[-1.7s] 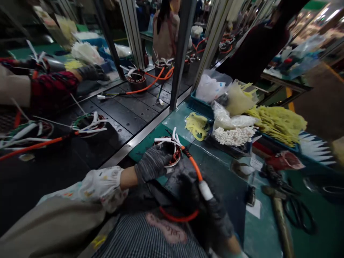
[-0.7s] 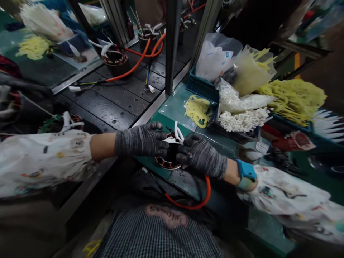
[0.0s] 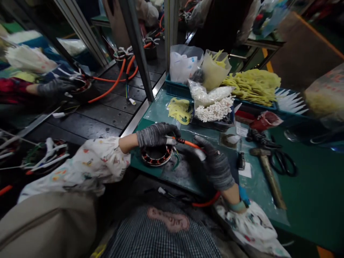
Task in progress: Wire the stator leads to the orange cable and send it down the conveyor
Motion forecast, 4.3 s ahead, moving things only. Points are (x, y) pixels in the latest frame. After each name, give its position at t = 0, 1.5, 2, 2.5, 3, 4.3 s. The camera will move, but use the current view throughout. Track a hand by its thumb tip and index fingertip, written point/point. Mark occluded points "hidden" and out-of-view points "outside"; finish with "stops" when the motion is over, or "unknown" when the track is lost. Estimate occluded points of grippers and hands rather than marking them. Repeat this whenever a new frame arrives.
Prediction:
motor stator with orange cable: (157, 151) (156, 150) (156, 150) (157, 149) (157, 149) (159, 166)
curved yellow insulating piece: hidden hidden (172, 110) (157, 147) (164, 159) hidden
left hand: (176, 143)/(177, 139) (169, 108)/(166, 109) (171, 111)/(170, 110) (145, 150)/(155, 146) (152, 168)/(161, 160) (154, 187)/(157, 150)
right hand: (197, 149)/(194, 138) (179, 138)/(171, 139) (169, 148)/(167, 147) unknown

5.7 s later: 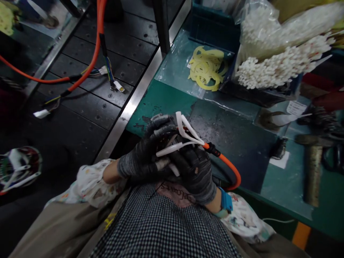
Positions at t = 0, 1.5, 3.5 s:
motor stator with orange cable: (177, 143) (179, 142) (180, 116)
left hand: (169, 161)/(176, 128) (186, 165)/(173, 130) (171, 130)/(184, 128)
right hand: (171, 160)/(166, 153) (185, 149)/(195, 126) (252, 96)/(260, 82)

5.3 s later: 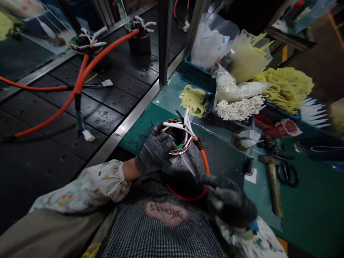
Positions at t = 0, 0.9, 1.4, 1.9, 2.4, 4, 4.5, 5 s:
white zip tie: hidden (183, 151) (182, 154) hidden hidden (203, 134) stops

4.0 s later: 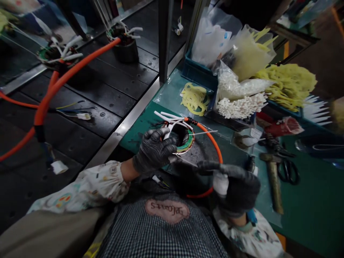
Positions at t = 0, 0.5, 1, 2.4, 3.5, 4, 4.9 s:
motor stator with orange cable: (178, 138) (179, 138) (180, 138) (179, 139) (177, 136) (177, 134) (183, 157)
white zip tie: (204, 133) (204, 132) (205, 133) (205, 133) (197, 131) (200, 133) (218, 182)
white zip tie: hidden (185, 165) hidden (180, 149) (176, 152) (171, 146) (184, 190)
small white glue bottle: (250, 141) (250, 141) (250, 141) (250, 141) (247, 140) (233, 149) (190, 178)
left hand: (177, 154)/(173, 149) (175, 153)/(173, 149) (174, 154)/(172, 149) (175, 155)/(177, 149) (171, 127)/(177, 119) (181, 125)/(177, 118) (175, 171)/(186, 149)

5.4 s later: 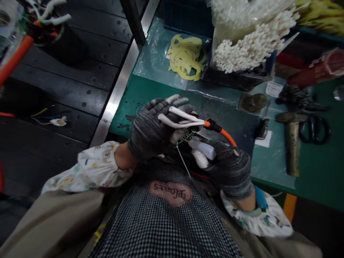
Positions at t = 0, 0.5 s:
motor stator with orange cable: (180, 129) (193, 117)
white zip tie: (184, 162) (199, 155)
small white glue bottle: (203, 148) (216, 137)
left hand: (184, 131)/(195, 110) (213, 108)/(202, 105)
right hand: (197, 148)/(195, 137) (209, 138)/(205, 126)

